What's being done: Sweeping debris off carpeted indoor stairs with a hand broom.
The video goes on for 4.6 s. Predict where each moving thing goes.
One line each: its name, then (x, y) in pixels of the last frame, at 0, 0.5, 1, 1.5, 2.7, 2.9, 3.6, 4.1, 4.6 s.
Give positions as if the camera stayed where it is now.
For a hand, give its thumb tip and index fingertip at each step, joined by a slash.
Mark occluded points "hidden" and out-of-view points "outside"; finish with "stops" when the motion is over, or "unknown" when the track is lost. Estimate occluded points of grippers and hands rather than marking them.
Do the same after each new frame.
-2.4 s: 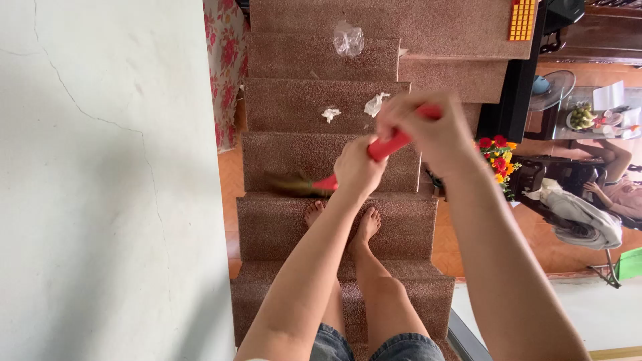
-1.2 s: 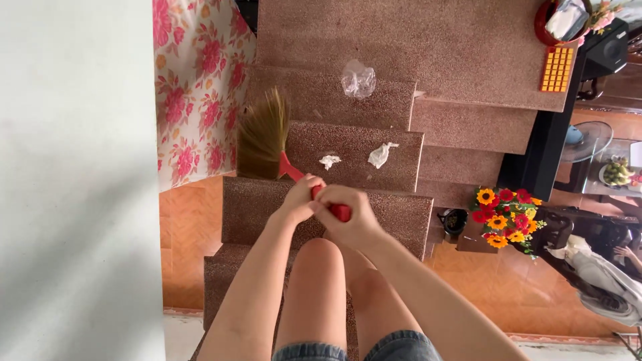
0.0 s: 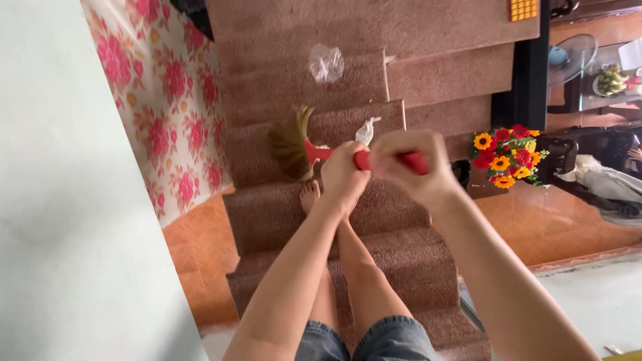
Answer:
red-handled straw broom: (327, 154) (497, 111) (430, 154) (491, 114) (355, 127) (362, 99) (411, 101) (456, 27) (441, 48)
left hand: (367, 160)/(368, 156) (534, 134)/(530, 118) (438, 177)/(427, 186) (496, 147)/(496, 141) (380, 92)/(369, 93) (375, 74)/(373, 74) (426, 76)/(415, 81) (483, 17)/(473, 23) (461, 43)/(452, 46)
right hand: (377, 162)/(381, 170) (559, 137)/(569, 147) (440, 192)/(449, 195) (554, 147)/(555, 151) (369, 50)/(376, 53) (374, 71)/(377, 70) (443, 26)/(450, 33) outside (493, 26)/(499, 30)

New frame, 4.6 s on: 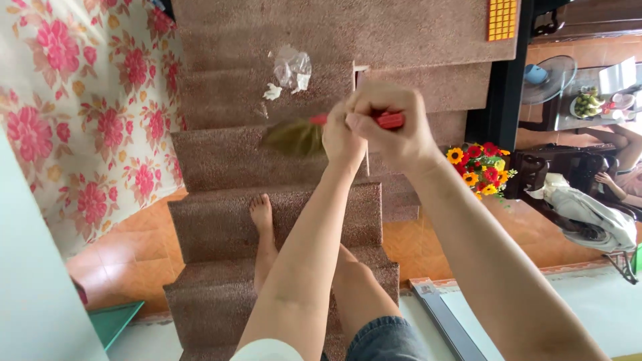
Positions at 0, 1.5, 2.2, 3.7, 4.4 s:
red-handled straw broom: (323, 120) (65, 88) (165, 16) (313, 13) (292, 12)
left hand: (364, 106)/(358, 105) (140, 104)/(138, 98) (228, 39)/(226, 36) (344, 47)/(341, 58) (351, 47)/(345, 44)
right hand: (349, 123)/(360, 126) (96, 107)/(91, 115) outside (307, 45)/(306, 39) outside/(348, 15)

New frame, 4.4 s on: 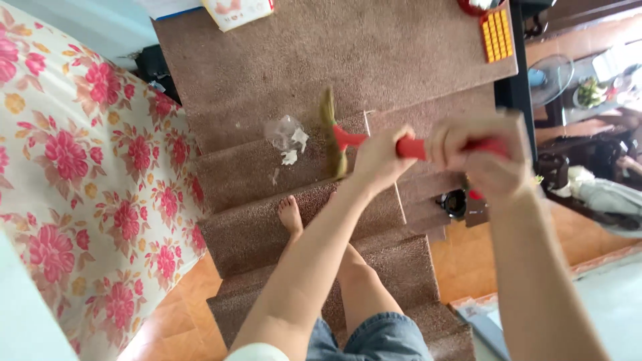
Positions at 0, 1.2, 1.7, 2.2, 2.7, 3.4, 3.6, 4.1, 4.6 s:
red-handled straw broom: (358, 141) (328, 102) (349, 72) (364, 114) (374, 123) (243, 133) (226, 159) (195, 78) (189, 98)
left hand: (418, 153)/(410, 151) (381, 87)/(371, 83) (384, 79)/(379, 79) (397, 104)/(395, 113) (421, 95)/(414, 94) (296, 121)/(295, 122) (266, 145)/(264, 149) (263, 79)/(269, 80) (235, 109)/(228, 104)
right hand: (459, 162)/(459, 164) (395, 27)/(408, 46) (395, 84)/(400, 83) (409, 83)/(411, 88) (462, 31)/(463, 47) (318, 85)/(316, 87) (260, 121)/(262, 132) (251, 25)/(262, 44) (211, 102)/(214, 108)

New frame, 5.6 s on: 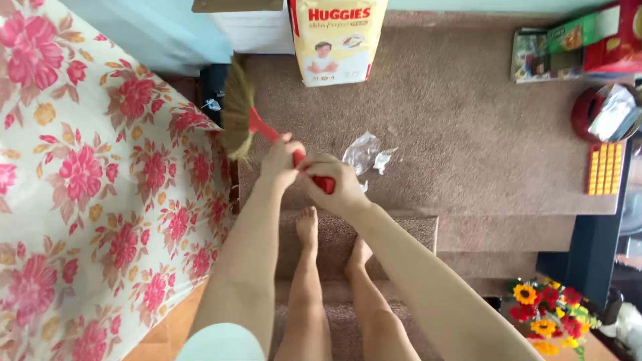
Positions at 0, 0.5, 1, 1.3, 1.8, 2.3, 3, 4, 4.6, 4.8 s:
red-handled straw broom: (269, 133) (330, 169) (269, 123) (327, 156) (260, 173) (328, 185) (331, 123) outside outside outside
yellow Huggies diaper pack: (336, 38) (336, 38) (336, 38) (336, 38) (336, 38) (336, 38) (336, 38) (343, 18) (342, 48) (324, 69)
left hand: (301, 162)/(302, 162) (368, 200)/(372, 202) (295, 148)/(294, 138) (348, 184)/(350, 183) (316, 198)/(315, 197) (377, 218)/(374, 209) (357, 161)/(358, 158) outside (344, 50)/(333, 60) (319, 74)/(310, 85)
right hand: (303, 184)/(303, 177) (391, 206)/(381, 214) (292, 170)/(292, 171) (340, 186)/(338, 184) (332, 223)/(332, 221) (372, 246)/(375, 247) (361, 158)/(362, 154) outside outside outside

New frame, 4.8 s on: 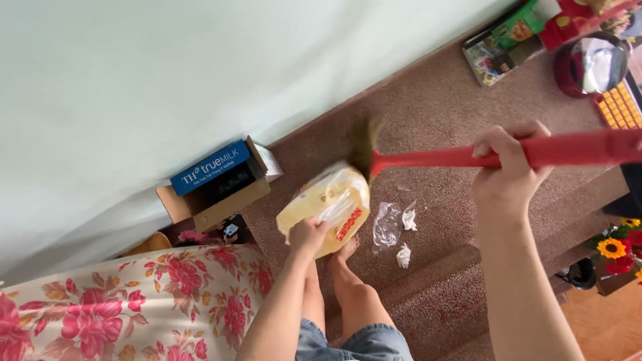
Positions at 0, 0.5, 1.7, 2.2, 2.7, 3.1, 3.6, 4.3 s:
red-handled straw broom: (411, 158) (350, 180) (433, 116) (553, 84) (602, 134) outside outside (424, 357)
yellow Huggies diaper pack: (325, 210) (292, 262) (308, 145) (327, 122) (408, 138) stops
left hand: (326, 223)/(323, 235) (302, 258)/(301, 266) (281, 138)/(278, 140) (365, 131)/(359, 107) (515, 132)/(519, 117) (638, 105)/outside (641, 160)/outside (515, 216)/(514, 223)
right hand: (496, 133)/(509, 138) (383, 166)/(390, 169) (427, 139)/(425, 144) outside (627, 143)/(631, 147) outside outside outside

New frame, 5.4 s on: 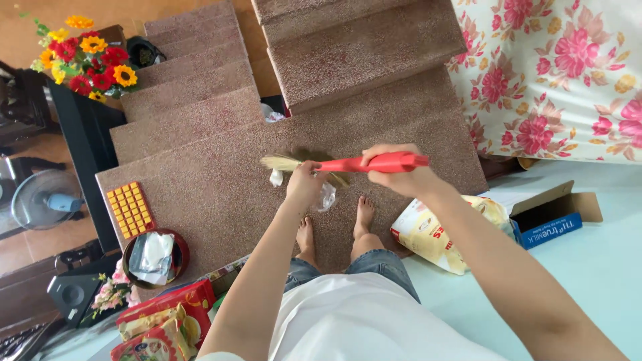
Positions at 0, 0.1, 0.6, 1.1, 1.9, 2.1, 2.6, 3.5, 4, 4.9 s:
red-handled straw broom: (339, 165) (352, 156) (500, 94) (417, 90) (411, 139) (475, 135) (419, 166) (371, 205) (339, 176) (347, 119)
left hand: (325, 172)/(318, 164) (333, 169)/(326, 162) (371, 160)/(363, 152) (342, 167)/(335, 159) (347, 170)/(344, 163) (354, 178)/(351, 168) (353, 190)/(348, 180) (369, 212)/(366, 190) (377, 174)/(373, 161) (377, 113)/(372, 106)
right hand: (371, 175)/(365, 163) (398, 166)/(394, 154) (518, 90)/(523, 87) (418, 100)/(418, 93) (462, 161)/(465, 150) (488, 158)/(495, 151) (420, 177)/(426, 175) (378, 196)/(382, 197) (372, 159)/(375, 160) (389, 100)/(384, 96)

